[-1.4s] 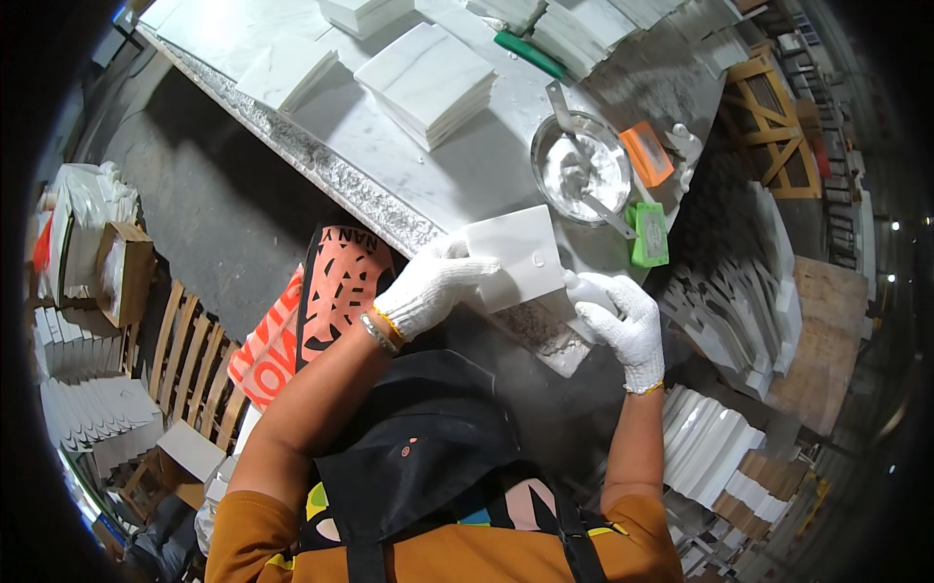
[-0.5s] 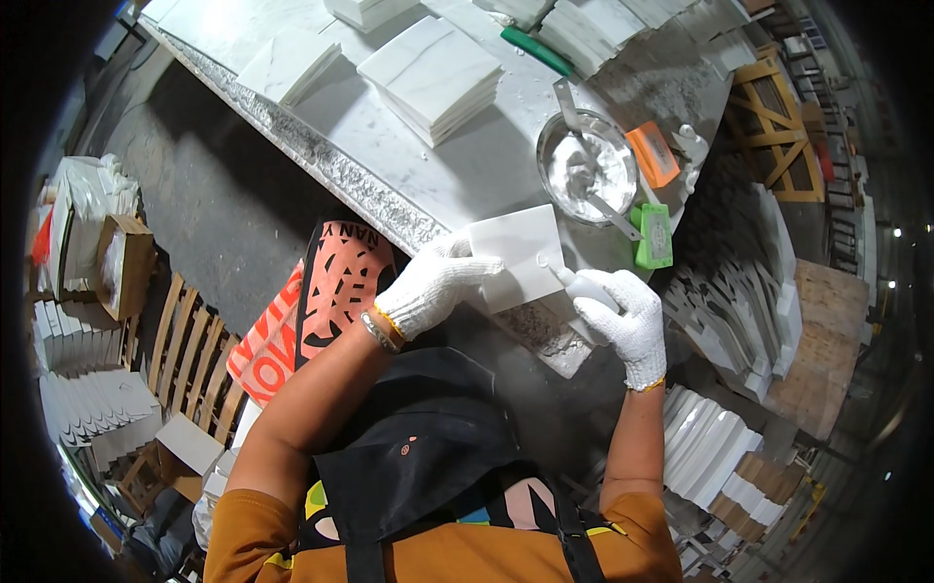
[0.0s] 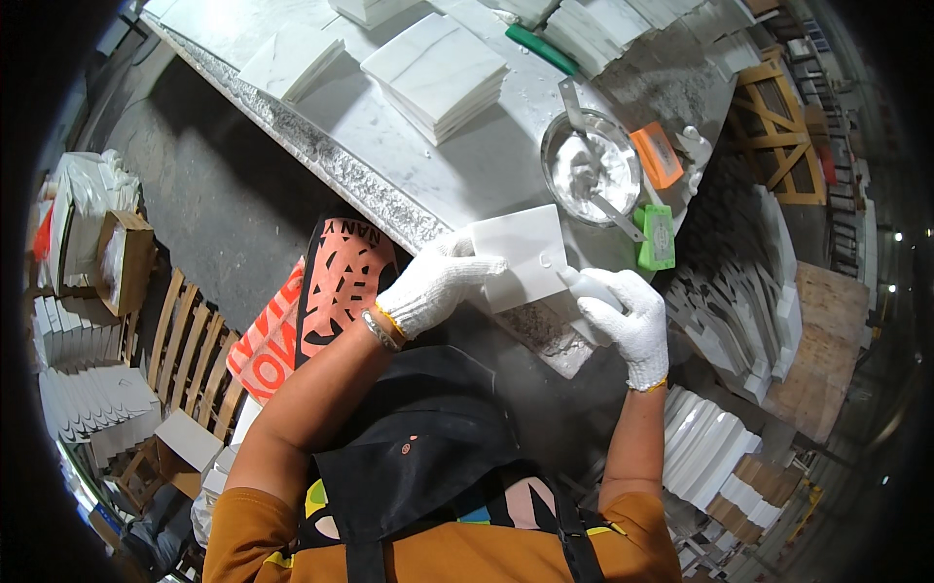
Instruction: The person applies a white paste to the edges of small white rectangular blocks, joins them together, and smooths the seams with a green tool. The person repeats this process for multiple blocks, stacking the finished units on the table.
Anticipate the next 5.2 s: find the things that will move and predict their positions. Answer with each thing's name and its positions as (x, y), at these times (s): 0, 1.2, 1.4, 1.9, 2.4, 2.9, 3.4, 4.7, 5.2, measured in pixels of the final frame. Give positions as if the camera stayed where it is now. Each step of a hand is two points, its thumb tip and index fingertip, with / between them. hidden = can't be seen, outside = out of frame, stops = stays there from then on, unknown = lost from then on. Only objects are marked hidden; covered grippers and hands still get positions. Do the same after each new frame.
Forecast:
white square marble tile: (521, 258) (519, 257) (520, 254) (519, 201) (556, 146) (607, 129) (544, 280) (538, 267) (539, 266)
small white glue bottle: (591, 290) (617, 98) stops
flat metal scraper blade: (617, 217) (617, 217) (617, 217) (616, 205) (640, 157) (647, 224) (623, 303) (568, 293) (564, 283)
left hand: (503, 262)/(515, 233) (495, 268)/(506, 240) (497, 265)/(509, 239) (494, 211)/(498, 182) (541, 154)/(537, 127) (570, 160)/(583, 119) (535, 272)/(538, 249) (506, 304)/(539, 234) (506, 293)/(535, 228)
right hand: (586, 304)/(590, 275) (655, 144)/(663, 120) (626, 217)/(636, 202) (624, 202)/(611, 193) (644, 184)/(640, 164) (641, 248)/(664, 221) (621, 322)/(627, 317) (559, 310)/(576, 277) (554, 292)/(567, 260)

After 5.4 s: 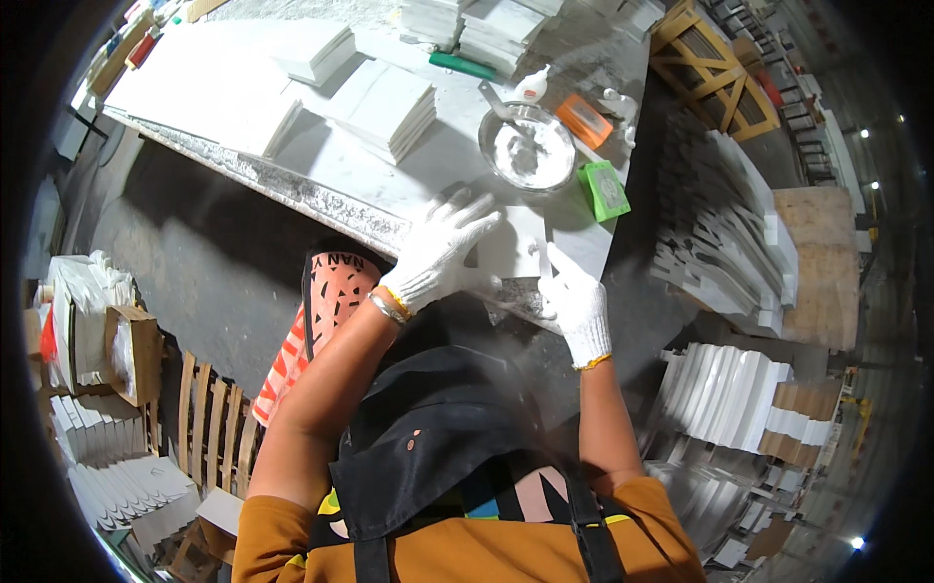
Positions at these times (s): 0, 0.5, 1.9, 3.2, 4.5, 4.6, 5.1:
white square marble tile: (509, 242) (510, 243) (510, 239) (512, 240) (527, 255) (538, 256) (544, 256)
flat metal scraper blade: (544, 259) (556, 257) (604, 266) (643, 250) (549, 255) (562, 251) (593, 260)
left hand: (486, 276)/(498, 212) (492, 276)/(502, 212) (530, 314)/(534, 248) (488, 307)/(495, 272) (504, 293)/(512, 224) (514, 296)/(524, 228) (513, 292)/(524, 225)
right hand: (547, 270)/(550, 247) (552, 275)/(553, 245) (605, 277)/(612, 262) (638, 263)/(632, 264) (570, 271)/(564, 250) (579, 266)/(573, 246) (605, 285)/(602, 263)

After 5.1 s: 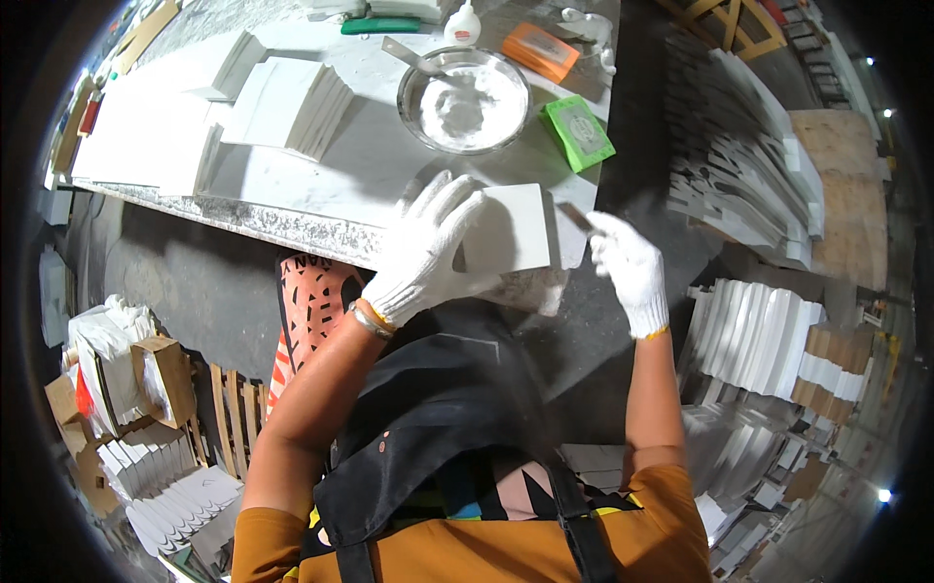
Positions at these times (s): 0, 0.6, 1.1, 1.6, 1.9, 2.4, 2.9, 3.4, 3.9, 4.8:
white square marble tile: (505, 229) (467, 205) (466, 203) (466, 202) (471, 202) (467, 201) (470, 202) (468, 199) (461, 205) (461, 205)
flat metal scraper blade: (578, 219) (567, 219) (558, 239) (571, 240) (566, 240) (564, 237) (557, 233) (611, 221) (538, 291) (415, 261)
flat metal scraper blade: (409, 57) (409, 57) (409, 57) (409, 57) (409, 57) (409, 57) (409, 57) (409, 57) (409, 57) (464, 41)
left hand: (482, 272)/(480, 194) (451, 247)/(432, 175) (451, 244)/(430, 173) (450, 243)/(432, 170) (454, 242)/(436, 169) (451, 240)/(433, 171) (455, 242)/(437, 172) (451, 239)/(436, 170) (533, 305)/(534, 287) (415, 300)/(429, 303)
right hand: (595, 247)/(590, 220) (588, 235)/(579, 214) (582, 256)/(570, 234) (591, 262)/(584, 236) (587, 261)/(579, 236) (578, 265)/(579, 238) (565, 265)/(563, 242) (606, 251)/(617, 218) (541, 318)/(558, 247) (457, 57)/(463, 41)

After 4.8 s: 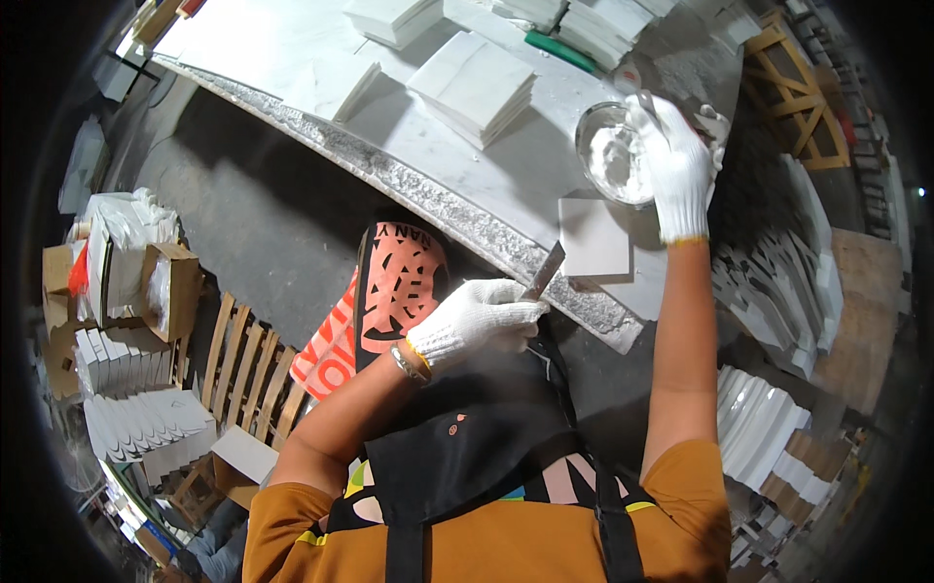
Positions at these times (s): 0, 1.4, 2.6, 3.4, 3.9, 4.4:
flat metal scraper blade: (546, 273) (617, 329) (533, 254) (547, 271) (550, 269) (620, 274)
flat metal scraper blade: (649, 111) (636, 320) (659, 83) (675, 112) (705, 116) (672, 276)
left hand: (541, 307)/(540, 312) (608, 347)/(599, 350) (510, 278)/(516, 282) (524, 299)/(526, 308) (530, 298)/(534, 299) (599, 307)/(606, 291)
right hand: (633, 117)/(637, 104) (641, 316)/(649, 290) (644, 92)/(645, 86) (647, 125)/(659, 107) (676, 125)/(692, 104) (671, 296)/(671, 269)

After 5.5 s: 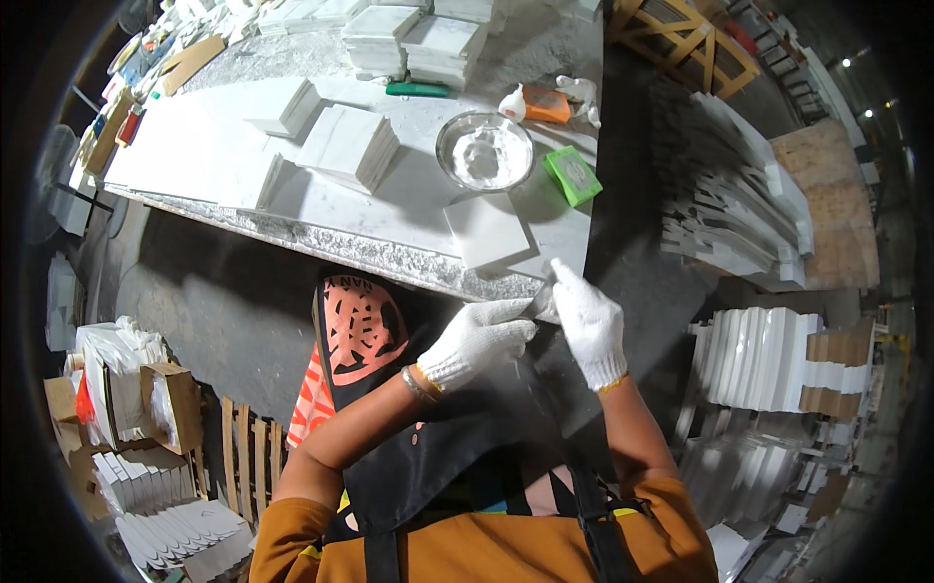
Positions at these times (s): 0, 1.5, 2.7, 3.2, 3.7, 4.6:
flat metal scraper blade: (539, 303) (554, 295) (540, 304) (532, 293) (520, 284) (482, 274)
flat metal scraper blade: (552, 278) (604, 269) (576, 283) (546, 272) (599, 225) (549, 138)
left hand: (532, 324)/(539, 315) (517, 315)/(521, 316) (525, 322)/(526, 330) (521, 316)/(524, 311) (502, 308)/(508, 299) (464, 296)/(467, 299)
right hand: (558, 292)/(558, 265) (601, 285)/(607, 250) (586, 300)/(582, 272) (552, 295)/(553, 268) (602, 233)/(602, 220) (536, 140)/(541, 136)

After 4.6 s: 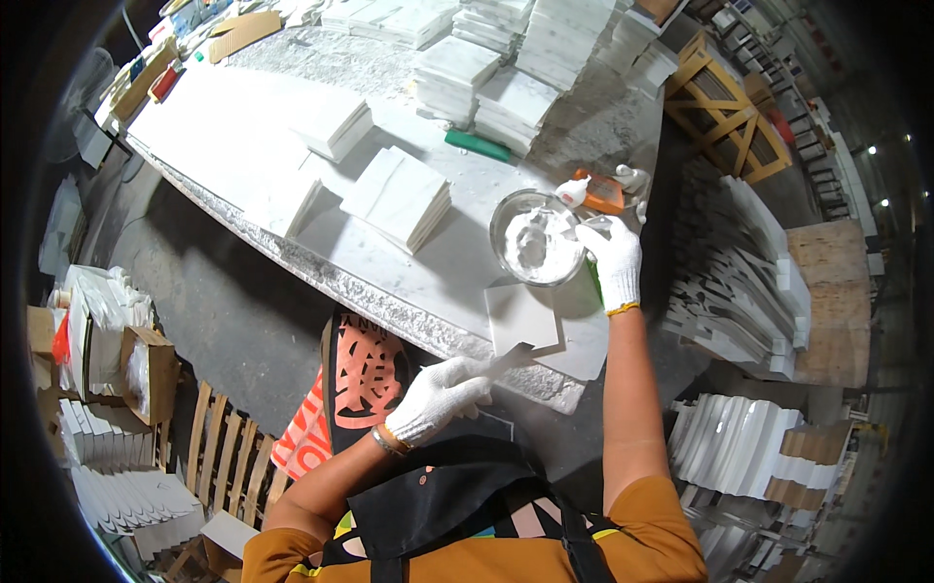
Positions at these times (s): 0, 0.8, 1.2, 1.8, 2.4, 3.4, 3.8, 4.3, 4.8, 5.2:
white square marble tile: (522, 318) (522, 318) (522, 318) (522, 318) (522, 318) (518, 331) (535, 382) (518, 400) (517, 411) (512, 406)
flat metal scraper blade: (508, 361) (500, 358) (495, 355) (534, 379) (551, 386) (597, 363) (580, 367) (577, 374) (613, 355) (568, 384)
left hand: (489, 382)/(488, 380) (479, 380)/(485, 375) (473, 376)/(480, 373) (511, 395)/(513, 393) (528, 401)/(530, 398) (513, 354)/(518, 291) (521, 414)/(532, 342) (507, 401)/(514, 373) (504, 406)/(514, 392) (499, 401)/(509, 382)
right hand: (584, 229)/(588, 224) (550, 220)/(550, 212) (559, 212)/(558, 208) (659, 388)/(669, 366) (646, 386)/(642, 382) (585, 371)/(580, 363) (559, 379)/(559, 348) (551, 382)/(553, 368) (600, 359)/(581, 355) (555, 398)/(552, 374)

